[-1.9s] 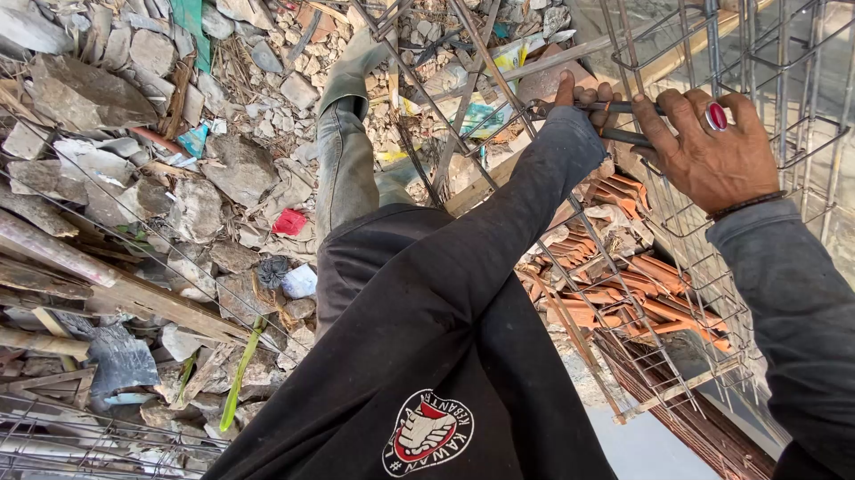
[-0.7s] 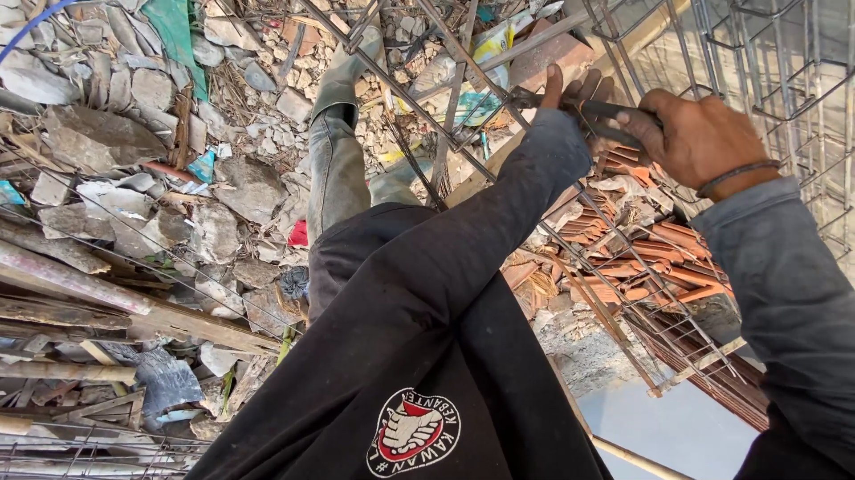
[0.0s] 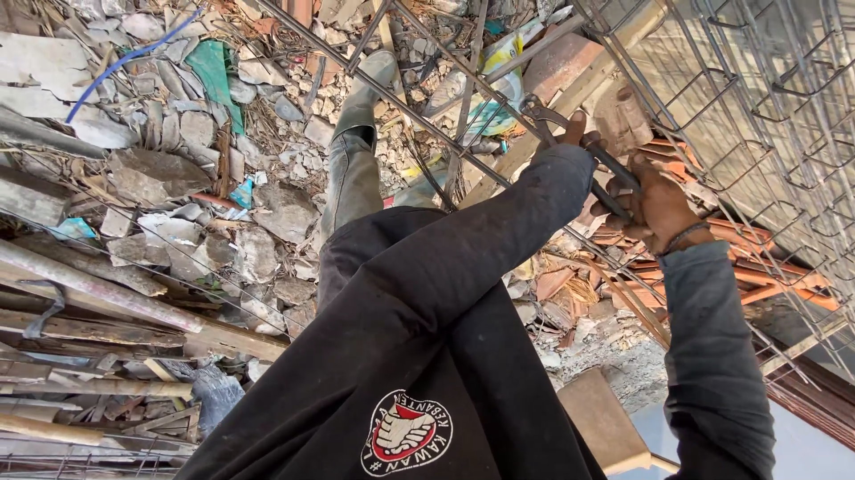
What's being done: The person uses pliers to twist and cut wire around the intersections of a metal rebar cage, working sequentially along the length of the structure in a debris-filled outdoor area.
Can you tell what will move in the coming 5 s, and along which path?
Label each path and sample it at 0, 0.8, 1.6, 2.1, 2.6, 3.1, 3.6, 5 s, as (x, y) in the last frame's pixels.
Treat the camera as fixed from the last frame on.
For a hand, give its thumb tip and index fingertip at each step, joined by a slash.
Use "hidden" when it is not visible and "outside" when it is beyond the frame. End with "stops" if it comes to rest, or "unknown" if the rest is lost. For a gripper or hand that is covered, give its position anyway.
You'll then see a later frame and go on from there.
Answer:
dark steel pincer pliers: (583, 149) (609, 269) (690, 378) (630, 393) (639, 376) (690, 345) hidden (722, 128)
left hand: (579, 115)/(581, 128) (552, 249)/(557, 245) (526, 179)/(526, 175) (497, 106)/(482, 101) (501, 121)/(495, 113) (417, 118)/(409, 105) (402, 220)/(404, 209) (444, 185)/(446, 179)
right hand: (644, 151)/(614, 175) (566, 395)/(573, 300) (632, 342)/(629, 328) (574, 360)/(565, 357) (575, 337)/(573, 326) (632, 305)/(645, 302) (669, 201)/(679, 200) (481, 175)/(476, 167)

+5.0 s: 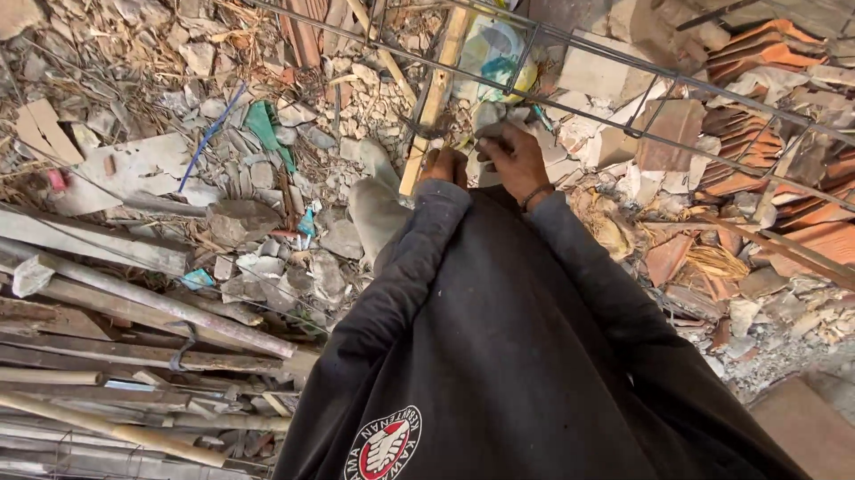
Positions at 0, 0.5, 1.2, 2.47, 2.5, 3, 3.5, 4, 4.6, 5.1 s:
thin length of tie wire: (464, 147) (476, 153) (481, 152) (506, 144) (509, 143) (504, 160) (511, 161) (490, 138) (472, 109) (463, 122)
left hand: (460, 176)/(459, 169) (472, 168)/(467, 161) (478, 173)/(474, 171) (495, 166)/(491, 164) (486, 166)/(482, 164) (499, 185)/(498, 181) (480, 176)/(480, 170) (465, 146)/(460, 145) (468, 122)/(465, 117) (463, 119)/(460, 117)
right hand: (486, 153)/(481, 148) (489, 143)/(489, 140) (497, 139)/(497, 133) (532, 109)/(537, 122) (540, 98)/(545, 113) (525, 119)/(515, 118) (544, 125)/(546, 143) (538, 140)/(537, 116) (474, 84)/(466, 81) (472, 136)/(475, 124)

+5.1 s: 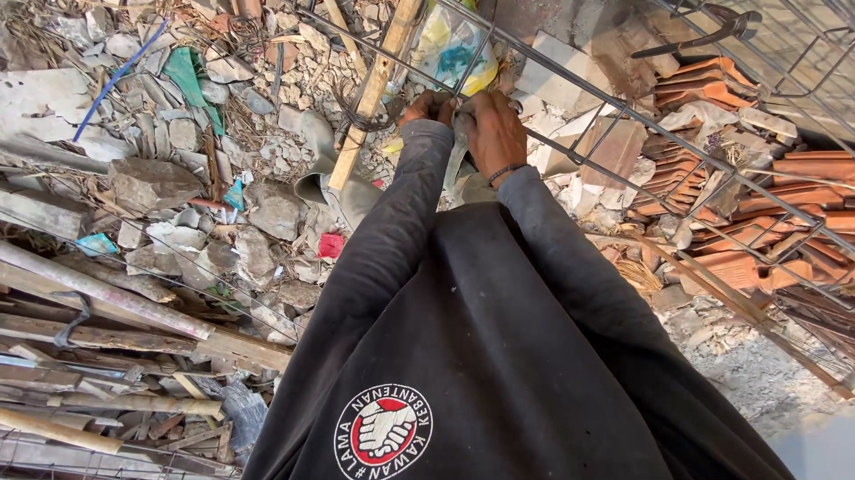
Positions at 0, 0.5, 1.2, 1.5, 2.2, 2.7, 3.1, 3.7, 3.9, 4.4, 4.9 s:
dark steel pincer pliers: (705, 31) (705, 31) (705, 31) (705, 31) (705, 31) (705, 31) (705, 31) (705, 31) (695, 64) (626, 110) (558, 157)
thin length of tie wire: (454, 101) (466, 92) (455, 85) (457, 79) (463, 92) (475, 110) (480, 124) (414, 106) hidden hidden hidden
left hand: (452, 97)/(448, 95) (456, 99)/(447, 97) (450, 91)/(442, 92) (449, 91)/(443, 90) (452, 102)/(454, 94) (461, 118)/(463, 115) (466, 151)/(471, 145) (420, 116)/(426, 110) (435, 128)/(442, 117) (499, 125)/(498, 133) (501, 119)/(501, 116)
right hand: (465, 120)/(471, 107) (496, 94)/(500, 88) (472, 90)/(467, 79) (472, 73)/(473, 63) (476, 92)/(483, 93) (483, 108)/(489, 106) (491, 109)/(481, 122) (577, 118)/(574, 119) (695, 47)/(747, 10) (580, 37)/(606, 4) (540, 100)/(548, 74)

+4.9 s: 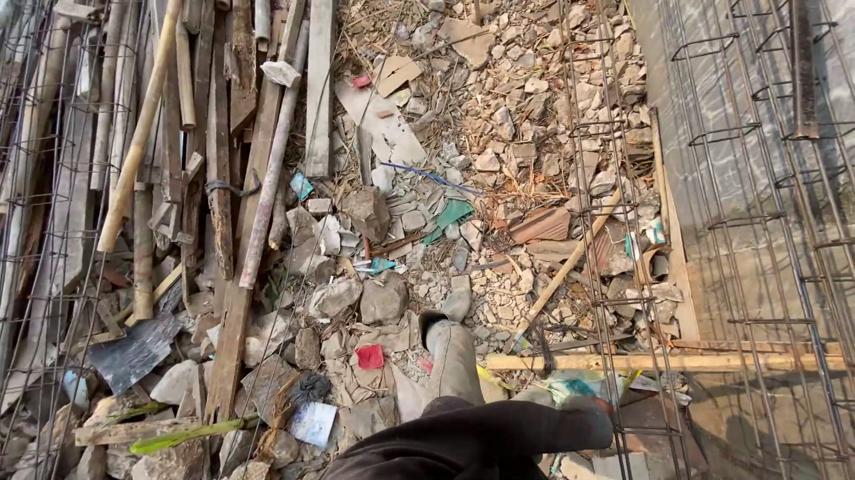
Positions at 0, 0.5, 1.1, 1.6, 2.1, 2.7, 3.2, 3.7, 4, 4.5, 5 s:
dark steel pincer pliers: (664, 468) (597, 444) (586, 409) (592, 408) (581, 393) (584, 426) (577, 416) (555, 396) (550, 385) (551, 375) (534, 361)
thin length of tie wire: hidden hidden (605, 389) (601, 382) (592, 363) (606, 397) hidden hidden hidden hidden hidden
left hand: (636, 392)/(636, 391) (588, 381)/(609, 367) (592, 401)/(608, 391) (569, 398)/(594, 381) (558, 398)/(575, 372) (601, 399)/(593, 396) (598, 432)/(574, 384) (604, 399)/(598, 376) (583, 377)/(571, 392) (584, 387)/(567, 388) (568, 368)/(557, 367)
right hand: (684, 416)/(701, 408) (581, 448)/(596, 425) (559, 415)/(584, 408) (578, 415)/(593, 418) (573, 407)/(587, 406) (574, 427)/(596, 448) (596, 446)/(562, 424) (547, 406)/(539, 408) (553, 413)/(553, 419) (546, 407)/(519, 399) (551, 411)/(525, 394)

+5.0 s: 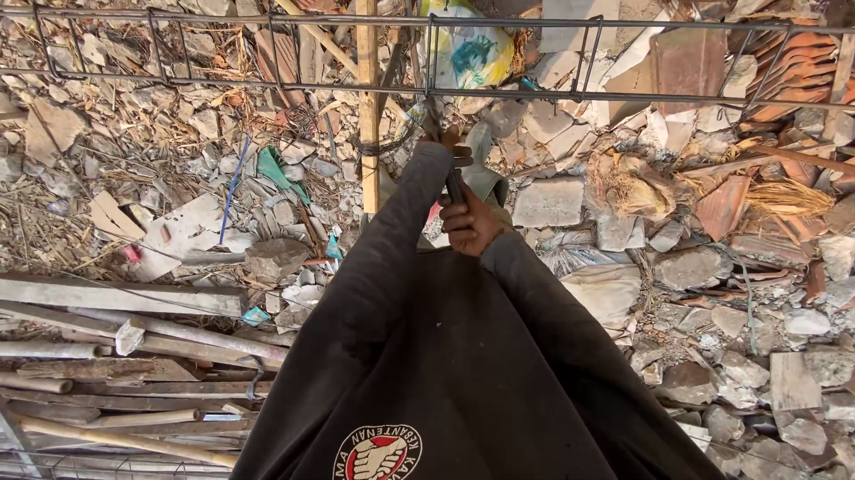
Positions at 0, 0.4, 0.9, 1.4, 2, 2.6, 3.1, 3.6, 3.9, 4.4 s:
dark steel pincer pliers: (446, 163) (451, 154) (458, 168) (559, 171) (544, 212) (667, 107) (588, 114) stops
thin length of tie wire: hidden hidden hidden hidden (535, 184) (446, 112) (428, 88) (413, 70) (407, 67) (386, 57)
left hand: (453, 129)/(454, 140) (454, 136)/(453, 139) (458, 141)/(460, 146) (557, 177)/(560, 160) (531, 199)/(532, 201) (442, 112)/(446, 109) (396, 89)/(395, 81) (418, 83)/(418, 75) (408, 93)/(408, 96) (387, 75)/(384, 74)
right hand: (467, 179)/(443, 204) (472, 177)/(464, 192) (479, 182)/(458, 203) (523, 221)/(518, 206) (567, 227)/(569, 185) (671, 99)/(691, 88) (490, 120)/(491, 102) (405, 50)/(420, 42) (403, 40)/(409, 33) (387, 19)/(394, 16)

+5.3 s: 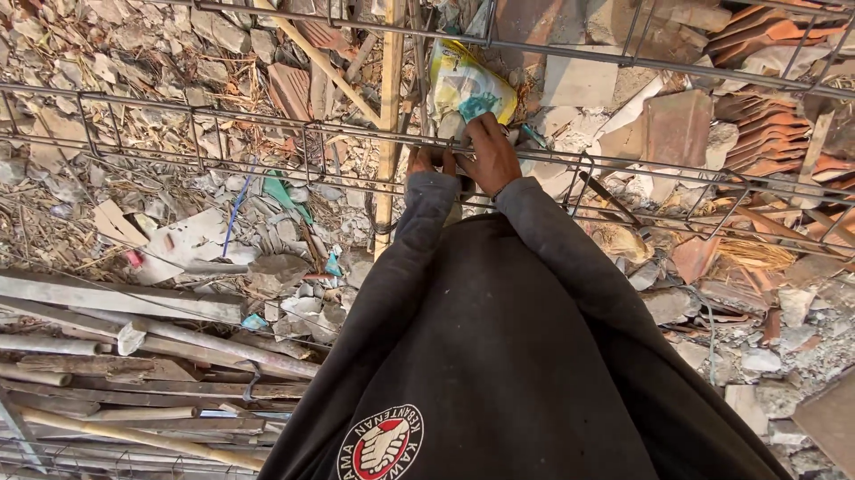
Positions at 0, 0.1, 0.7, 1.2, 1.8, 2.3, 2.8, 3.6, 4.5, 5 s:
dark steel pincer pliers: (611, 200) (611, 200) (611, 200) (611, 200) (611, 200) (611, 200) (611, 200) (611, 200) (663, 221) (700, 248)
thin length of tie wire: (452, 152) (452, 153) (449, 149) (454, 144) (457, 159) (468, 101) (473, 87) (440, 123) (458, 138) (438, 136)
left hand: (448, 152)/(442, 158) (450, 156)/(444, 163) (447, 156)/(443, 157) (454, 160)/(452, 158) (454, 173)/(451, 169) (469, 84)/(475, 79) (468, 76)/(478, 77) (426, 79)/(432, 95) (449, 159)/(442, 152) (437, 143)/(435, 133)
right hand: (459, 159)/(463, 140) (460, 157)/(461, 133) (454, 154)/(458, 137) (459, 141)/(459, 135) (459, 185)/(463, 163) (450, 143)/(432, 134) (474, 136)/(459, 131) (449, 149)/(465, 146) (675, 234)/(695, 244) (798, 264)/(762, 240)

